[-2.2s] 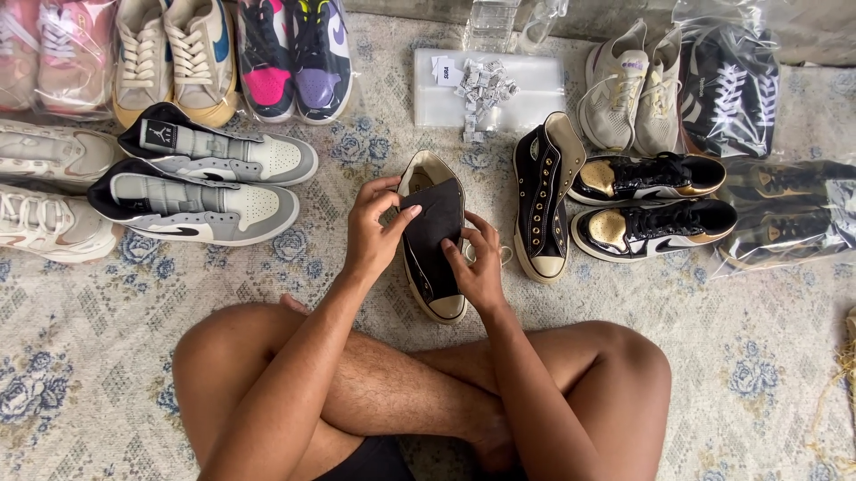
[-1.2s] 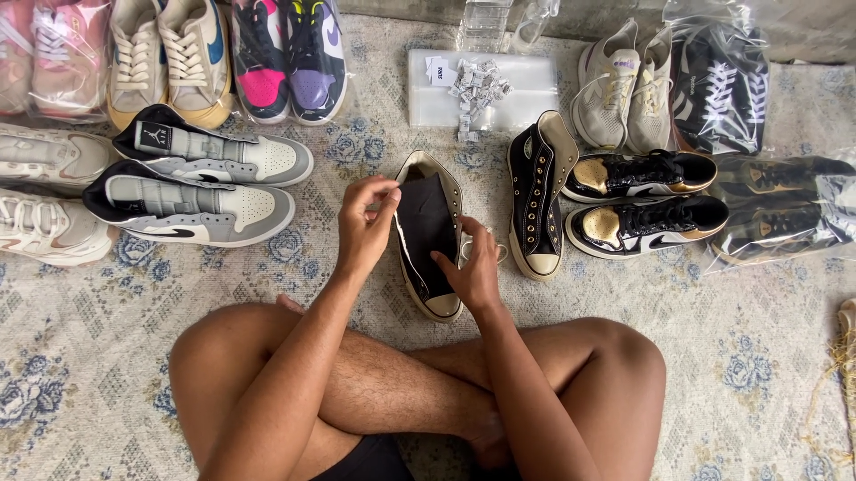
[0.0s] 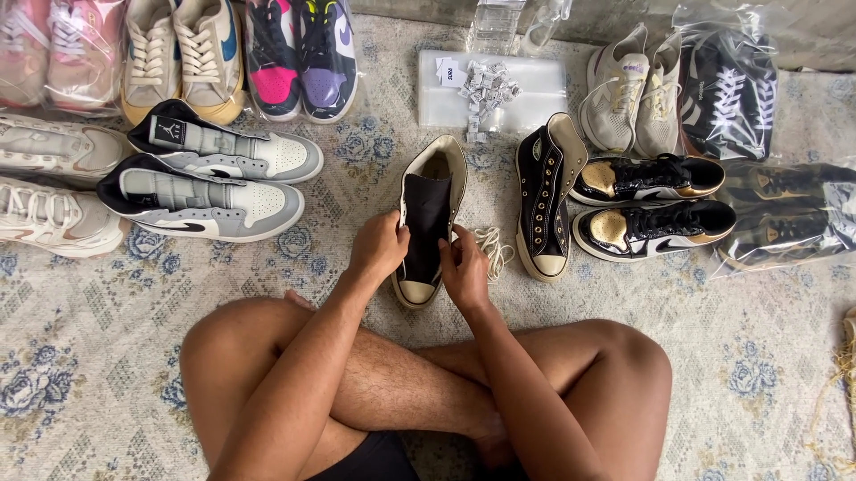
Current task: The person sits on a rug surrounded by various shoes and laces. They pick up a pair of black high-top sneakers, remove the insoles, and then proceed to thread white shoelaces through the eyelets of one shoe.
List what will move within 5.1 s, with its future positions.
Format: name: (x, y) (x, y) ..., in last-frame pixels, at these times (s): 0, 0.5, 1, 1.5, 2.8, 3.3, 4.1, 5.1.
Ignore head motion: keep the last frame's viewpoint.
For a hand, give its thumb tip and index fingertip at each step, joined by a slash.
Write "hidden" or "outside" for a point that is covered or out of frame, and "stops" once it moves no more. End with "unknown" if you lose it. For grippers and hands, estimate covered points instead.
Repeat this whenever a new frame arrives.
white shoelace: (494, 251) (480, 245) (468, 257) (442, 236) (468, 265) (465, 255) (467, 253) (483, 228)
left hand: (406, 229)/(400, 233) (402, 218)/(393, 226) (428, 223)/(418, 223) (408, 216)/(411, 216) (454, 272)/(466, 260) (448, 240)/(451, 239) (448, 256)/(463, 243) (402, 239)/(405, 250)
right hand: (443, 243)/(452, 229) (476, 263)/(493, 239) (463, 252)/(467, 240) (491, 248)/(486, 229) (465, 274)/(475, 267) (466, 259)/(462, 261) (460, 231)/(455, 229) (577, 206)/(570, 199)

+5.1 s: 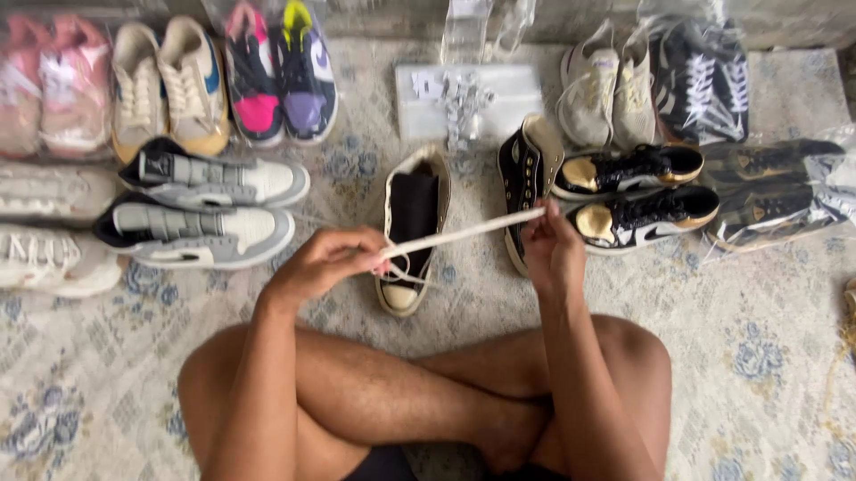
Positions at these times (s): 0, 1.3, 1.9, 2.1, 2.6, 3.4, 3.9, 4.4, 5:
white shoelace: (455, 237) (388, 251) (431, 270) (427, 271) (428, 276) (426, 288) (433, 287) (445, 262) (438, 279)
left hand: (381, 254)/(386, 264) (258, 204)/(270, 214) (423, 303)/(421, 311) (417, 296)/(413, 304) (392, 267)/(391, 278) (405, 278)/(404, 289) (422, 283)/(421, 288) (393, 251)/(396, 254) (419, 273)/(423, 278)
right hand: (555, 207)/(548, 201) (518, 252)/(514, 259) (436, 280)/(441, 273) (430, 288)/(433, 291) (455, 269)/(453, 282) (440, 272)/(441, 259) (440, 284)/(439, 267) (531, 250)/(533, 239) (430, 287)/(434, 263)

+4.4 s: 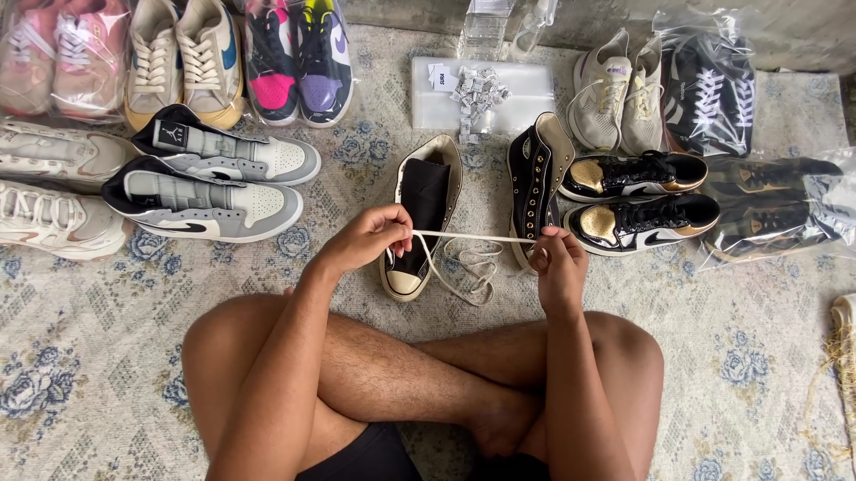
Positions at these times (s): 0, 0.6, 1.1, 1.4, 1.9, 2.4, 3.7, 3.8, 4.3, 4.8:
white shoelace: (457, 247) (451, 263) (449, 263) (450, 264) (446, 261) stops
left hand: (408, 233)/(411, 236) (433, 256)/(436, 261) (426, 251)/(428, 251) (424, 253)/(428, 248) (425, 246)/(428, 236) (428, 247)/(436, 230) (434, 253)/(441, 243) (435, 255)/(441, 246) stops
right hand: (541, 241)/(544, 230) (442, 270)/(447, 247) (458, 253)/(462, 257) (463, 249)/(463, 252) (458, 252)/(448, 256) (448, 259)/(446, 253) (452, 251)/(447, 251) (450, 250)/(446, 249) (440, 263)/(447, 258) (443, 256)/(444, 261)

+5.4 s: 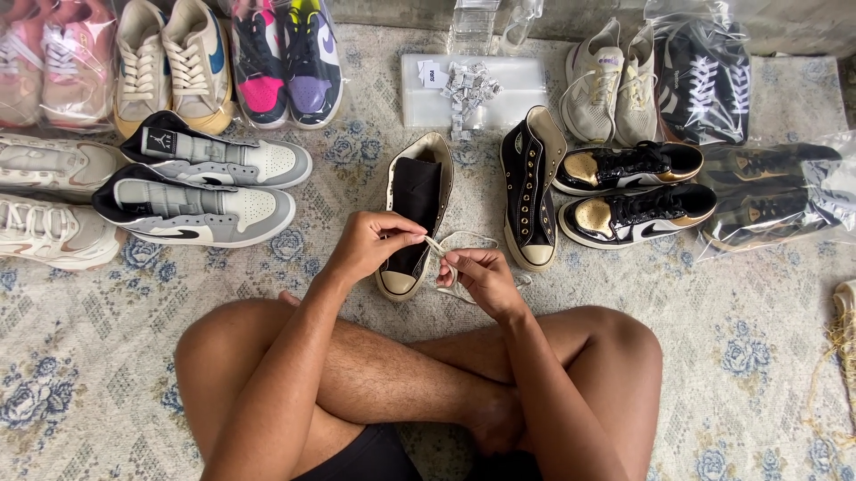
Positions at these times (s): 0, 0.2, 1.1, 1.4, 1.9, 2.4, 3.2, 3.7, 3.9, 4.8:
white shoelace: (440, 253) (439, 242) (415, 230) (416, 233) (415, 244) (450, 263) (444, 244) (403, 221) (391, 217) (423, 250)
left hand: (420, 241)/(422, 230) (400, 218)/(402, 210) (305, 190)/(310, 180) (283, 199)/(290, 193) (344, 229)/(336, 219) (445, 262)/(447, 249) (415, 223)/(415, 228) (326, 178)/(327, 175) (285, 172)/(290, 170) (409, 237)/(415, 214)
right hand: (451, 253)/(442, 260) (455, 250)/(448, 258) (474, 249)/(468, 258) (482, 249)/(475, 256) (466, 250)/(459, 258) (454, 256)/(450, 268) (462, 251)/(455, 261) (470, 252)/(465, 264) (477, 249)/(472, 263) (469, 247)/(466, 259)

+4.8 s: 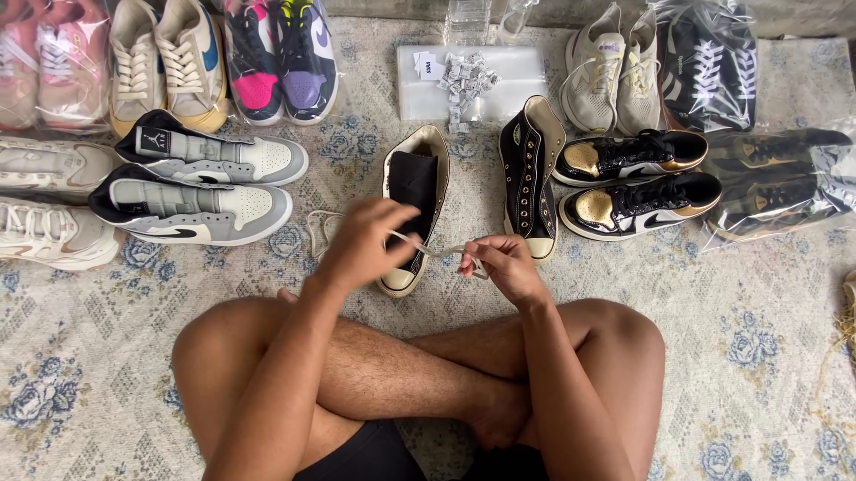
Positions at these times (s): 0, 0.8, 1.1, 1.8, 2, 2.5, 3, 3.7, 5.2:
white shoelace: (421, 247) (441, 243) (422, 226) (420, 230) (419, 229) (418, 229) (397, 250) (355, 239) (355, 240)
left hand: (407, 234)/(413, 211) (430, 238)/(430, 239) (393, 211)/(396, 209) (388, 226)/(394, 224) (391, 225)/(395, 223) (389, 226)/(394, 221) (382, 253)/(383, 252) (442, 270)/(443, 276) (446, 266)/(443, 259)
right hand: (468, 243)/(465, 255) (454, 250)/(450, 262) (462, 246)/(457, 257) (470, 238)/(466, 242) (472, 239)/(467, 241) (469, 241)/(467, 227) (466, 251)/(465, 234) (455, 271)/(460, 253) (456, 262)/(460, 238)

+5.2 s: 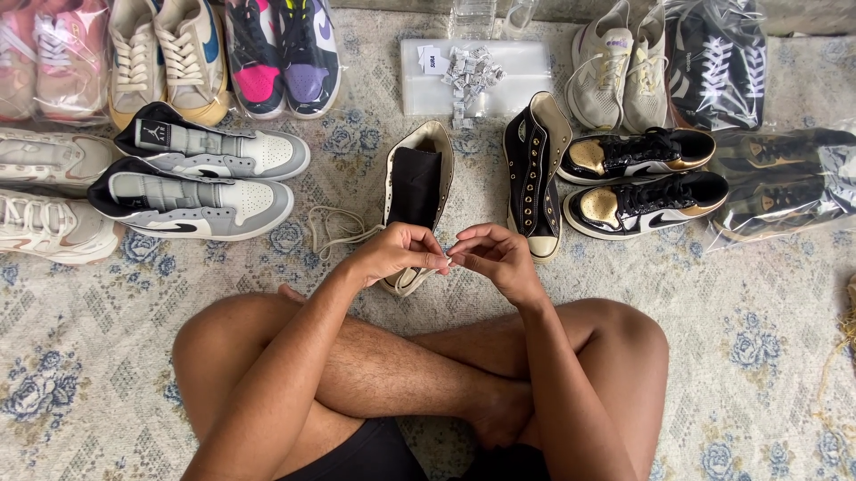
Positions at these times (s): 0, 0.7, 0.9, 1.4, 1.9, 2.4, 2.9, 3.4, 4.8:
white shoelace: (356, 237) (356, 236) (356, 236) (357, 237) (356, 235) (357, 231) (356, 232) (359, 234) (436, 153)
left hand: (446, 264)/(444, 257) (446, 270)/(447, 265) (445, 266)/(447, 262) (439, 262)/(450, 246) (441, 258)/(449, 254) (442, 250)/(448, 250) (444, 252)/(452, 254) (444, 256)/(450, 258) (390, 174)/(375, 212)
right hand: (457, 260)/(461, 236) (457, 256)/(462, 237) (457, 255)/(464, 237) (458, 251)/(465, 234) (459, 250)/(467, 233) (451, 247)/(455, 230) (459, 232)/(457, 234) (469, 227)/(467, 228) (574, 192)/(568, 197)

